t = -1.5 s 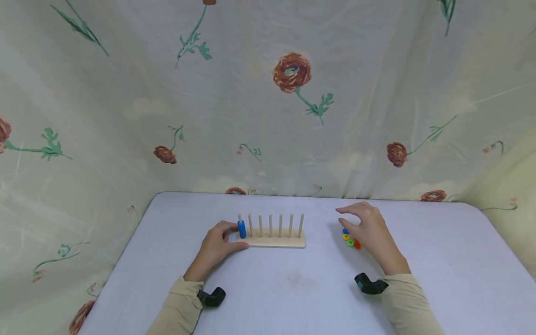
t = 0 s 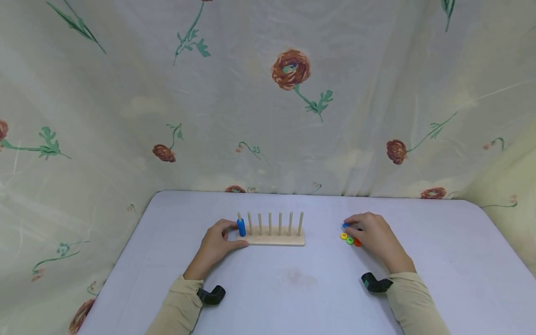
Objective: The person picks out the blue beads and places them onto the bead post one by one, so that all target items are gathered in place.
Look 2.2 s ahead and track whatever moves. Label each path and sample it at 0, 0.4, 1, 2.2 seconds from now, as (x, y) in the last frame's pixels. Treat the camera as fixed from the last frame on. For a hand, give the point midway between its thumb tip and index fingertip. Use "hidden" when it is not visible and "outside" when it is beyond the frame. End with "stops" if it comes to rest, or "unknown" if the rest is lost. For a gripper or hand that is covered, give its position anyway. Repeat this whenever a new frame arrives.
blue bead: (345, 225) (345, 223) (333, 215) (250, 208)
right hand: (345, 224) (345, 222) (333, 214) (256, 206)

